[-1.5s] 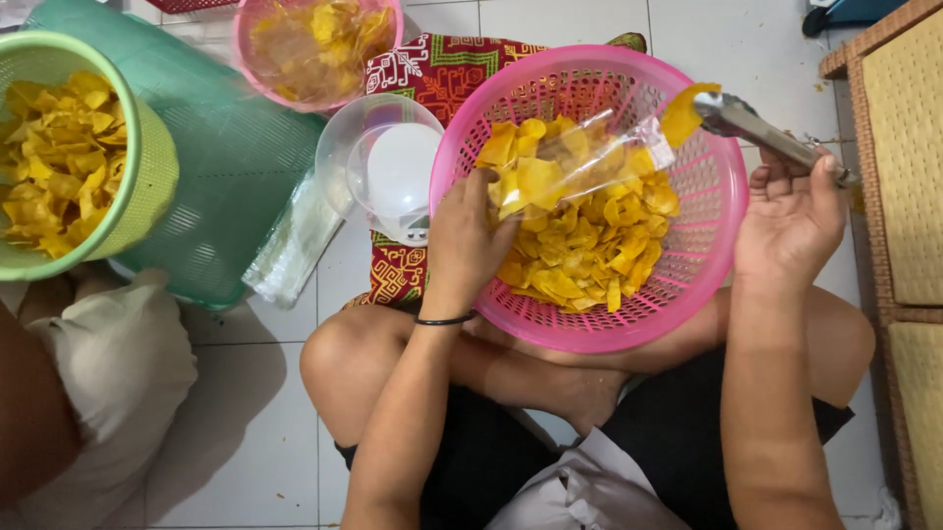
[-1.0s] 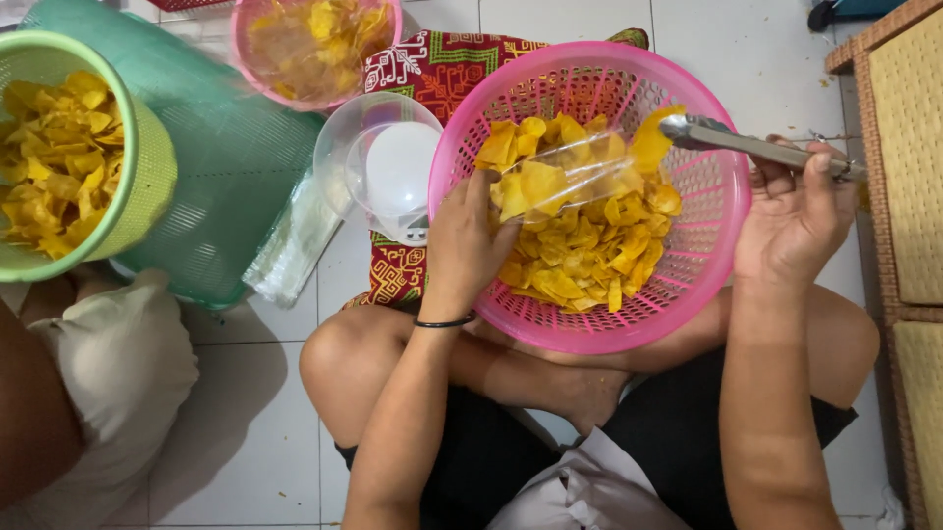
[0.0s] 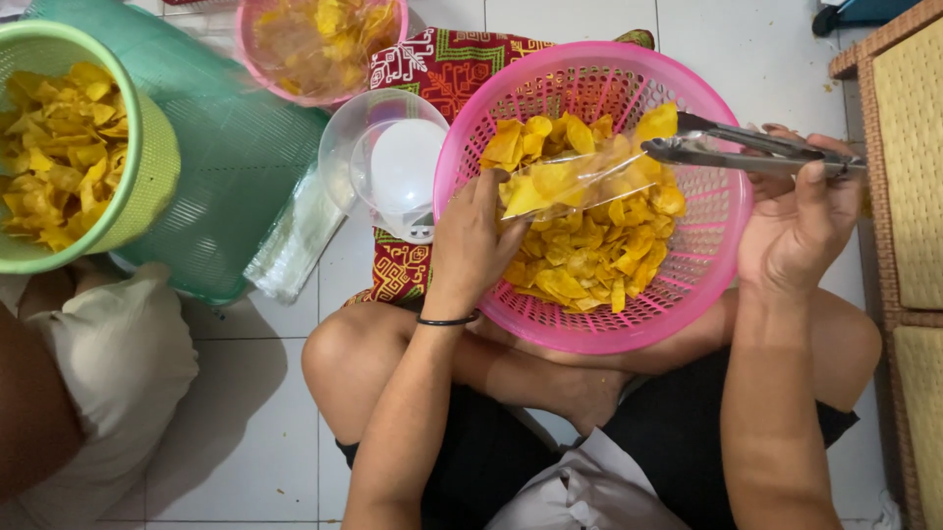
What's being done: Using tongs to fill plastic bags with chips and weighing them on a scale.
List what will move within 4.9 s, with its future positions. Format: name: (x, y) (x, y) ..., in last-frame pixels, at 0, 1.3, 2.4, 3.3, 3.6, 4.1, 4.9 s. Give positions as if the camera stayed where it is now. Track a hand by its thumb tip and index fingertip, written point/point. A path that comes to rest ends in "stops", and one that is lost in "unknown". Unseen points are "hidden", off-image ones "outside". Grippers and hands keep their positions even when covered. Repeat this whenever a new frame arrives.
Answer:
metal tongs: (754, 153) (683, 172) (675, 174) (653, 178) (656, 178) (717, 172) (658, 194)
clear plastic bag with chips: (575, 178) (444, 183) (488, 154) (503, 156) (510, 154) (460, 162) (446, 147)
left hand: (527, 218)/(505, 184) (477, 227)/(468, 163) (511, 207)/(480, 176) (509, 210)/(489, 174) (511, 207)/(503, 185) (481, 201)/(474, 181) (516, 204)/(483, 167)
right hand: (811, 165)/(819, 145) (707, 172)/(729, 153) (696, 176)/(719, 155) (663, 193)/(677, 142) (654, 197)/(672, 147) (721, 168)/(742, 165) (647, 213)/(657, 167)

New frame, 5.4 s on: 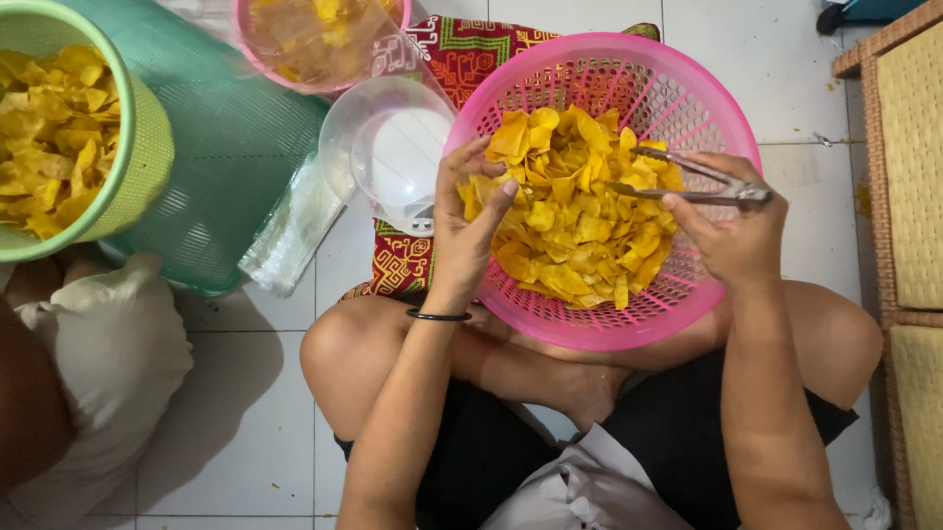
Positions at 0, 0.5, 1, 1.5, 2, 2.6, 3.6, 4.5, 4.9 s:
metal tongs: (693, 180) (677, 187) (662, 186) (657, 201) (659, 206) (671, 202) (729, 170) (658, 193) (701, 178)
left hand: (511, 185)/(486, 143) (504, 186)/(478, 138) (513, 189)/(504, 159) (515, 193)/(510, 163) (515, 194)/(511, 164) (517, 193)/(511, 164) (515, 193)/(509, 167) (506, 187)/(496, 161) (506, 187)/(496, 161)
right hand: (665, 199)/(688, 160) (644, 216)/(674, 159) (640, 215)/(668, 161) (638, 224)/(653, 183) (637, 230)/(644, 198) (653, 216)/(662, 197) (727, 173)/(745, 159) (642, 225)/(649, 173) (684, 187)/(705, 165)

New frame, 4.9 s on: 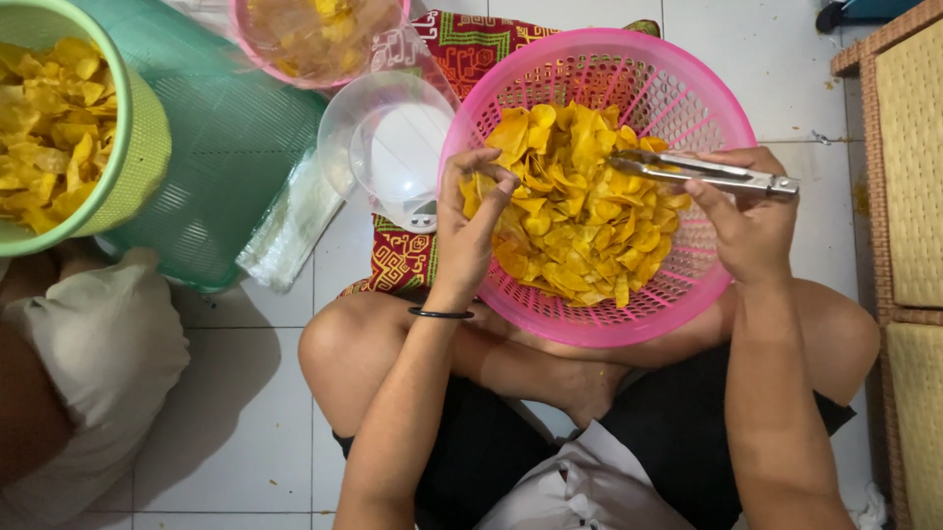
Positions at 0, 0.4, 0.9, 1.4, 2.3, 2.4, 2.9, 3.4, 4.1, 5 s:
metal tongs: (703, 174) (694, 180) (624, 202) (636, 198) (708, 186) (741, 190) (734, 176) (722, 178) (731, 179) (804, 173)
clear plastic bag with chips: (448, 135) (443, 136) (456, 134) (458, 132) (457, 132) (455, 133) (460, 131) (461, 130) (462, 131) (582, 158)
broad yellow chip: hidden (591, 144) (591, 144) (591, 144) (587, 140) (609, 137) (611, 154) (609, 151) (611, 151) (719, 71)
left hand: (508, 182)/(498, 155) (502, 181)/(492, 156) (508, 185)/(495, 151) (509, 185)/(497, 151) (510, 184)/(500, 157) (507, 182)/(498, 156) (513, 184)/(503, 155) (512, 184)/(504, 156) (514, 185)/(505, 158) (542, 215)/(524, 172)
right hand: (686, 182)/(706, 160) (669, 203)/(704, 162) (595, 225)/(614, 182) (598, 209)/(617, 181) (697, 192)/(721, 180) (721, 193)/(755, 182) (724, 175)/(749, 171) (710, 176)/(734, 171) (721, 177)/(742, 178) (808, 181)/(823, 176)

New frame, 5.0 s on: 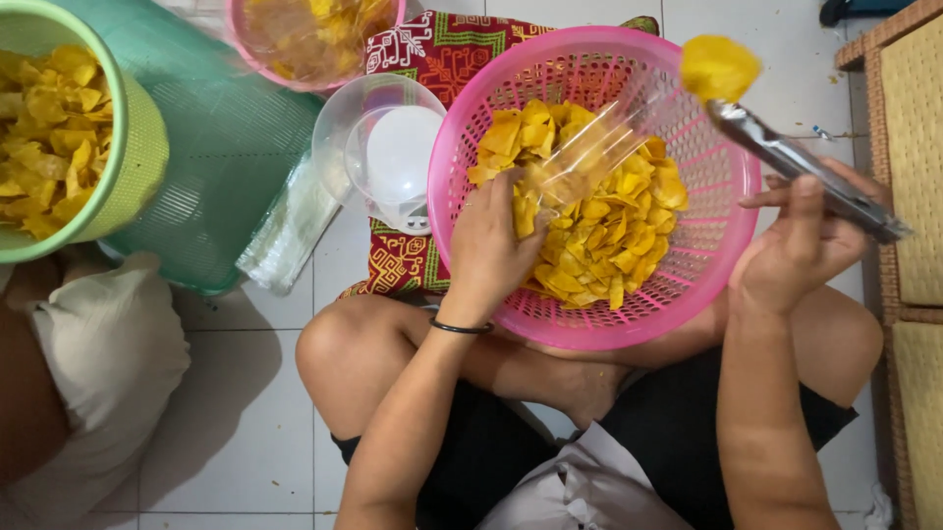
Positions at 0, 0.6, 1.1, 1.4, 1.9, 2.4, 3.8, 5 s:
metal tongs: (806, 171) (798, 173) (788, 182) (793, 183) (802, 178) (798, 174) (796, 171) (766, 167)
clear plastic bag with chips: (579, 158) (580, 160) (581, 163) (579, 166) (578, 169) (579, 173) (580, 169) (500, 135)
broad yellow chip: (718, 68) (703, 84) (669, 121) (670, 124) (673, 124) (674, 128) (606, 152) (502, 145)
left hand: (540, 216)/(521, 173) (540, 220)/(518, 171) (537, 232)/(518, 169) (519, 233)/(518, 168) (512, 232)/(516, 161) (519, 234)/(525, 162) (544, 214)/(528, 161) (526, 201)/(486, 169)
right hand: (809, 179)/(825, 174) (814, 182)/(817, 173) (804, 183)/(801, 183) (809, 186)/(807, 177) (820, 185)/(816, 175) (821, 182)/(819, 171) (830, 190)/(822, 162) (787, 180)/(794, 162)

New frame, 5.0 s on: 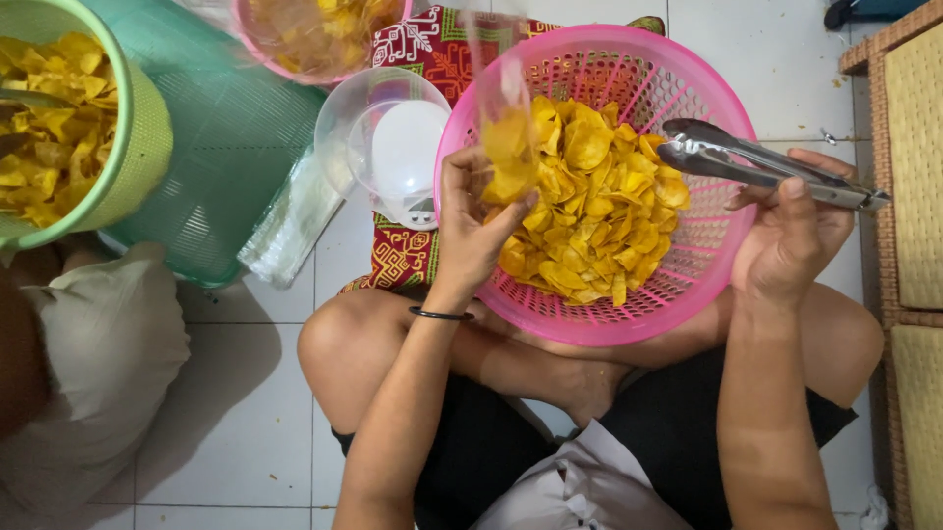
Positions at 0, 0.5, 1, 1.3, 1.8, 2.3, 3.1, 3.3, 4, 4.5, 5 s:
metal tongs: (771, 166) (772, 166) (773, 166) (772, 166) (772, 167) (770, 168) (709, 170) (688, 179) (648, 173) (695, 162) (759, 140)
clear plastic bag with chips: (505, 130) (499, 130) (493, 148) (497, 163) (506, 160) (501, 172) (540, 165) (565, 164) (542, 178) (545, 157) (546, 171)
broad yellow chip: (507, 140) (508, 151) (494, 154) (502, 174) hidden hidden hidden hidden hidden hidden hidden
large oval yellow chip: (588, 141) (588, 141) (588, 141) (588, 141) (588, 141) (588, 141) (588, 141) (588, 141) (588, 141) (585, 137) (631, 119)
left hand: (530, 197)/(491, 164) (525, 193)/(501, 152) (507, 181)/(501, 154) (491, 176)/(498, 140) (494, 173)/(509, 169) (477, 170)/(502, 188) (548, 201)/(546, 174) (543, 194)/(554, 176) (571, 228)/(502, 134) (543, 214)/(524, 148) (554, 215)/(490, 127)
right hand: (791, 180)/(798, 162) (792, 179)/(797, 161) (793, 179)/(800, 161) (792, 178)/(799, 161) (791, 179)/(798, 161) (788, 178)/(797, 161) (685, 185)/(725, 137) (662, 201)/(698, 138) (630, 202)/(640, 152) (674, 175)/(693, 149) (778, 153)/(780, 128)

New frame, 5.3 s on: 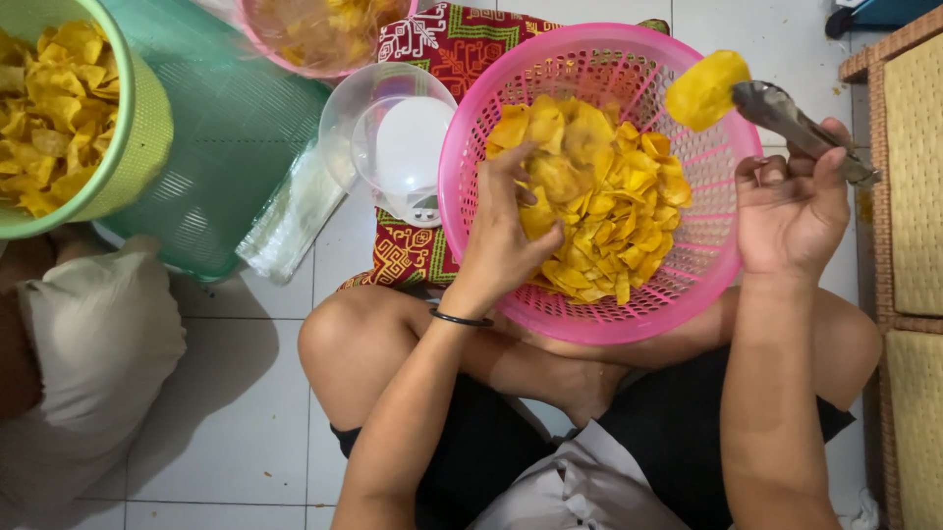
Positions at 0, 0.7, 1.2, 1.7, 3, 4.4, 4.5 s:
metal tongs: (803, 131) (815, 133) (800, 144) (784, 149) stops
clear plastic bag with chips: (560, 169) (601, 189) (596, 185) (599, 180) (522, 165) (514, 186) (484, 198)
large oval yellow chip: (706, 90) (731, 89) (692, 120) (657, 131) (510, 180) hidden hidden
left hand: (554, 221)/(535, 146) (574, 235)/(562, 173) (582, 230)/(561, 159) (582, 227)/(561, 156) (540, 200)/(475, 131) (485, 175)/(496, 168) (427, 154)/(439, 146)
right hand: (834, 152)/(831, 129) (848, 156)/(843, 131) (834, 163)/(829, 139) (809, 168)/(812, 142) (824, 169)/(819, 136) (818, 169)/(806, 137) (816, 169)/(806, 137)

